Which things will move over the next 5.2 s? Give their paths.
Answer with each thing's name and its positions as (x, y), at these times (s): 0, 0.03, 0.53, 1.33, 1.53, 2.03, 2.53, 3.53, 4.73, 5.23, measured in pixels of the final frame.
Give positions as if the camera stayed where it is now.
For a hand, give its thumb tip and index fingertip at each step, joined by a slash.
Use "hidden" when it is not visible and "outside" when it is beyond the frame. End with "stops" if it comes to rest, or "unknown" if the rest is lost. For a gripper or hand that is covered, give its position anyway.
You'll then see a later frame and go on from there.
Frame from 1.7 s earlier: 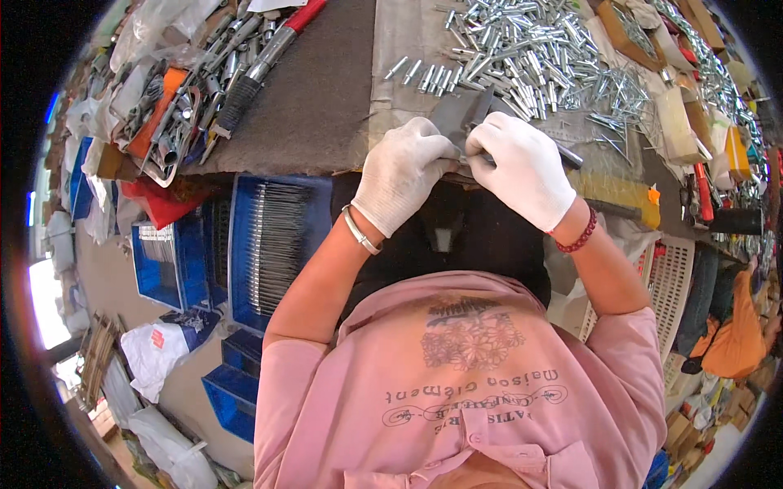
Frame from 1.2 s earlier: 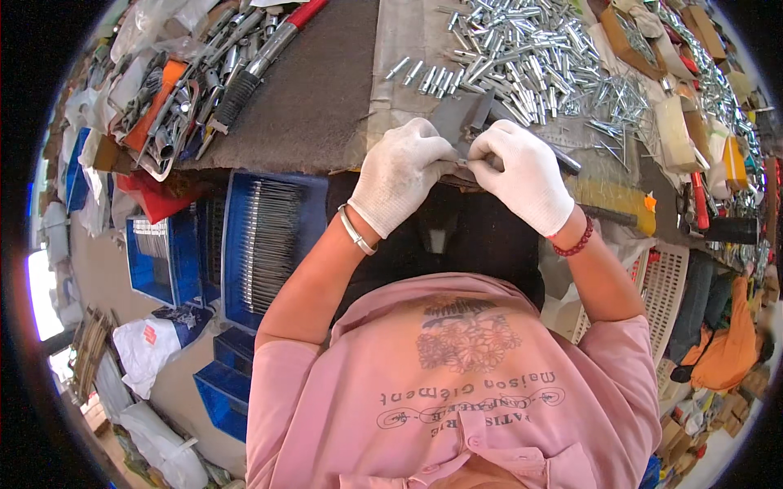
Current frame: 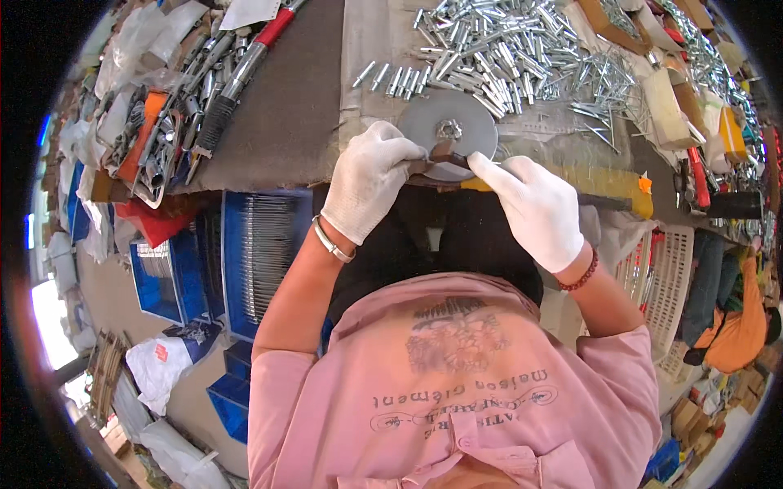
dark-handled hammer: (462, 160) (464, 154) (476, 123) stops
metal sleeve with thin rod: (431, 163) (432, 160) (438, 171) (340, 203) (266, 272) hidden hidden hidden hidden hidden
short silver metal sleeve: (365, 75) (365, 75) (365, 75) (365, 75) (365, 75) (365, 75) (365, 75) (410, 154) (426, 160) (424, 164)
thin metal rod: hidden hidden hidden hidden hidden hidden hidden hidden (447, 160) (465, 163)
left hand: (419, 165)/(418, 160) (418, 165)/(417, 160) (418, 168)/(419, 156) (337, 208)/(317, 178) (262, 269)/(247, 262) (249, 309)/(249, 310) (225, 293)/(228, 294) (398, 156)/(402, 154) (414, 166)/(414, 157) (417, 172)/(418, 164)
right hand: (502, 186)/(477, 157) (501, 188)/(474, 159) (477, 193)/(485, 184) (444, 205)/(427, 162) (477, 150)/(463, 120) (480, 145)/(462, 121) (454, 166)/(438, 155) (595, 130)/(596, 129) (473, 163)/(467, 161) (548, 121)/(547, 116)

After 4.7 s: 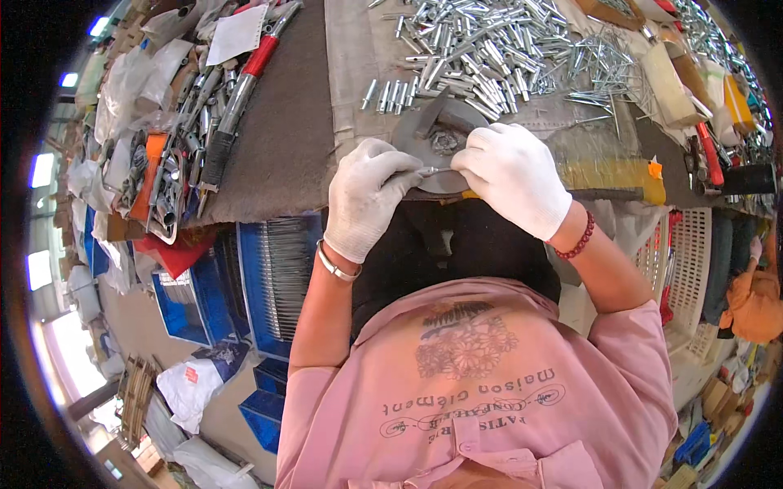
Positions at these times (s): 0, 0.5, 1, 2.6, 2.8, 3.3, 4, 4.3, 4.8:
dark-handled hammer: (461, 122) (461, 122) (461, 122) (471, 138) (468, 125) stops
short silver metal sleeve: (425, 172) (423, 177) (426, 174) (423, 173) (425, 174) (423, 173) (310, 230) (249, 341) hidden
thin metal rod: (445, 170) (464, 170) (464, 167) (462, 171) (457, 178) (446, 212) (353, 261) hidden hidden
left hand: (413, 179)/(413, 170) (417, 186)/(416, 178) (420, 182)/(418, 177) (421, 179)/(417, 173) (420, 179)/(416, 171) (407, 201)/(395, 164) (325, 246)/(300, 220) (259, 337)/(247, 332) (272, 329)/(271, 328)
right hand: (472, 170)/(465, 169) (545, 116)/(543, 110) (514, 126)/(514, 123) (499, 166)/(480, 133) (480, 189)/(488, 180) (454, 234)/(447, 227) (464, 173)/(448, 142) (482, 120)/(468, 93) (485, 124)/(471, 95)

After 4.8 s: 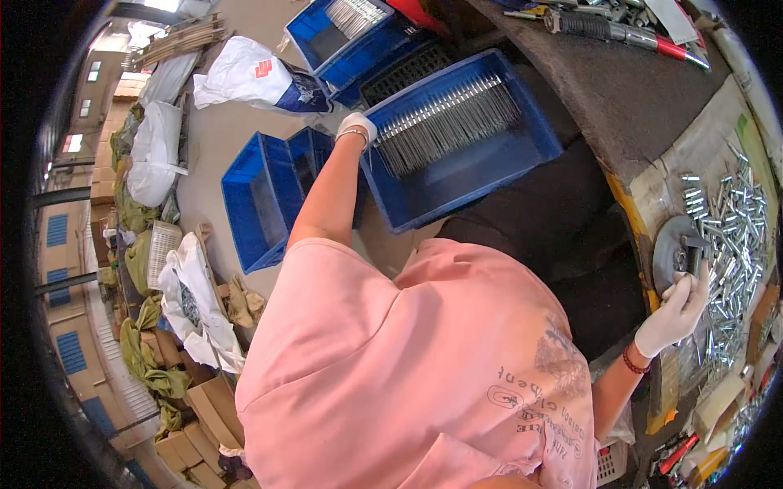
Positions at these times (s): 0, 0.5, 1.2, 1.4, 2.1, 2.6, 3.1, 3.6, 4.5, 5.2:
dark-handled hammer: (695, 256) (695, 256) (695, 256) (695, 256) (695, 256) (695, 256) (695, 256) (695, 256) (695, 256) (679, 278)
short silver metal sleeve: (690, 177) (690, 177) (682, 167) (683, 172) (656, 253) stops
thin metal rod: hidden hidden hidden (692, 314) (660, 280) (659, 267) (659, 272) (660, 278) hidden (659, 283)
left hand: (367, 127)/(364, 126) (365, 117)/(363, 118) (678, 167)/(679, 153) (677, 173)/(678, 163) (646, 250)/(650, 243) (645, 245)/(653, 240) (643, 246)/(651, 244) (644, 250)/(653, 249) stops
right hand: (687, 280)/(702, 260) (685, 276)/(699, 257) (671, 281)/(680, 270) (687, 332)/(694, 328) (663, 300)/(664, 296) (660, 285)/(661, 283) (655, 281)/(657, 275) (698, 320)/(698, 319) (663, 267)/(666, 268) (674, 306)/(690, 288)

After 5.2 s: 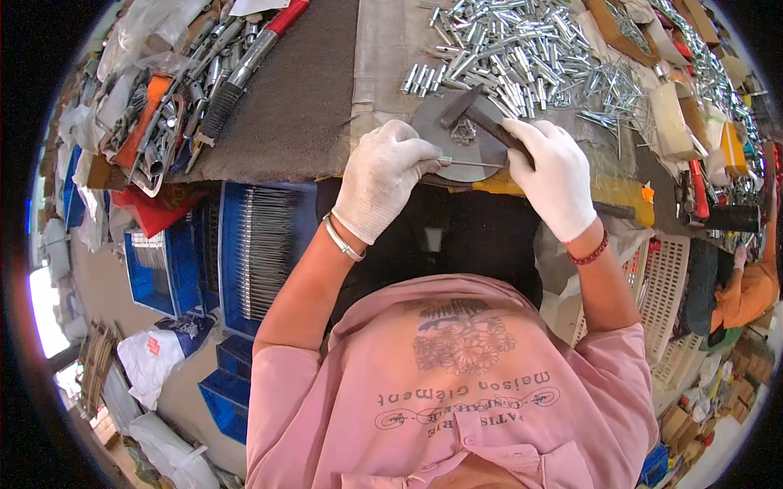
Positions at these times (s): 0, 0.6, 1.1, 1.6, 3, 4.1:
thin metal rod: (477, 164) (466, 168) (463, 178) (453, 194) hidden hidden
left hand: (435, 163)/(431, 157) (427, 167)/(427, 161) (428, 169)/(430, 158) (420, 178)/(415, 143) (268, 187)/(259, 188) (397, 103)/(394, 74)
right hand: (520, 151)/(510, 123) (506, 161)/(494, 128) (481, 191)/(489, 185) (461, 215)/(454, 210) (507, 155)/(492, 136) (542, 164)/(532, 149)

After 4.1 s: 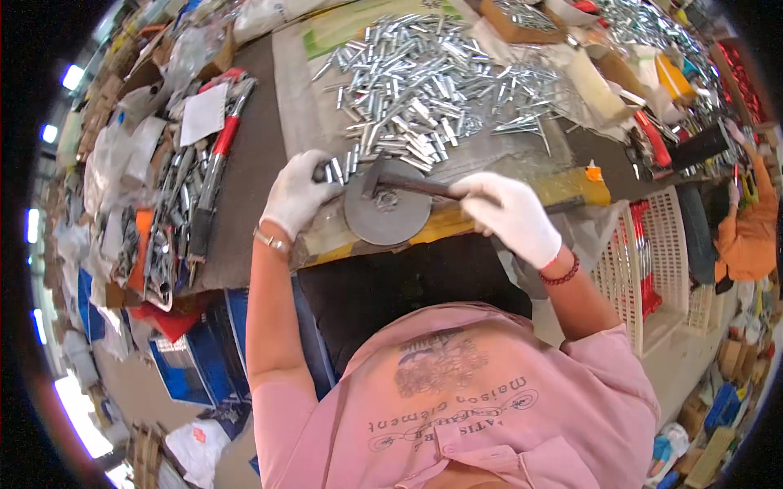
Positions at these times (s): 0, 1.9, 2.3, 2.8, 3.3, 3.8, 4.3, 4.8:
short silver metal sleeve: (328, 172) (380, 227) stops
short silver metal sleeve: (338, 171) (334, 195) stops
thin metal rod: hidden (394, 224) (410, 219) (412, 217) stops
left hand: (337, 188)/(328, 162) (374, 237)/(372, 229) (375, 238)/(373, 230) stops
right hand: (470, 200)/(458, 189) (417, 217)/(410, 215) (488, 136)/(484, 135) (501, 120)/(492, 119) (502, 138)/(496, 134) (481, 147)/(478, 145) (485, 139)/(484, 133) (404, 215)/(400, 212)

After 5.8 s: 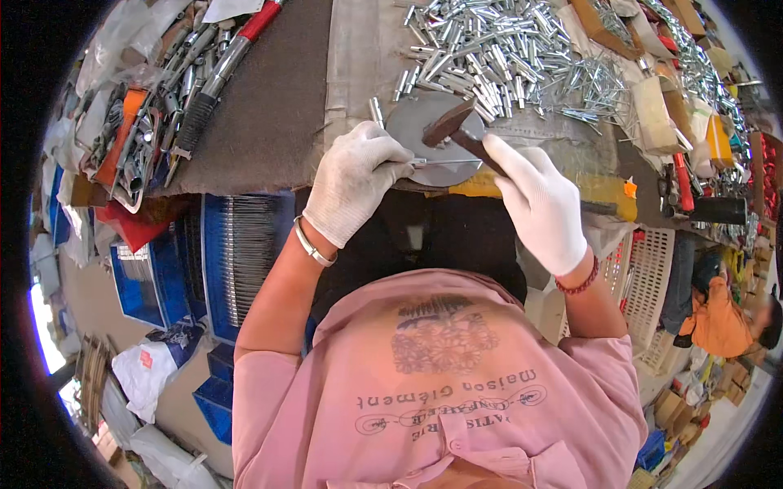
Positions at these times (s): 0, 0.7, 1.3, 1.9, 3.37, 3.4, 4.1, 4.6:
short silver metal sleeve: (416, 163) (417, 168) (404, 169) (261, 170) hidden hidden hidden hidden
thin metal rod: (454, 161) (445, 177) (415, 211) (295, 213) hidden hidden hidden hidden
left hand: (405, 169)/(403, 161) (406, 173)/(406, 163) (406, 192)/(393, 150) (266, 186)/(254, 155) (199, 218)/(199, 220) (193, 219)/(194, 219) (357, 125)/(340, 87) (364, 135)/(356, 98)
right hand: (502, 179)/(490, 138) (466, 189)/(475, 179) (422, 236)/(422, 220) (694, 195)/(707, 172) (547, 149)/(550, 126) (547, 149)/(550, 127) (677, 200)/(701, 207) (674, 199)/(695, 205)

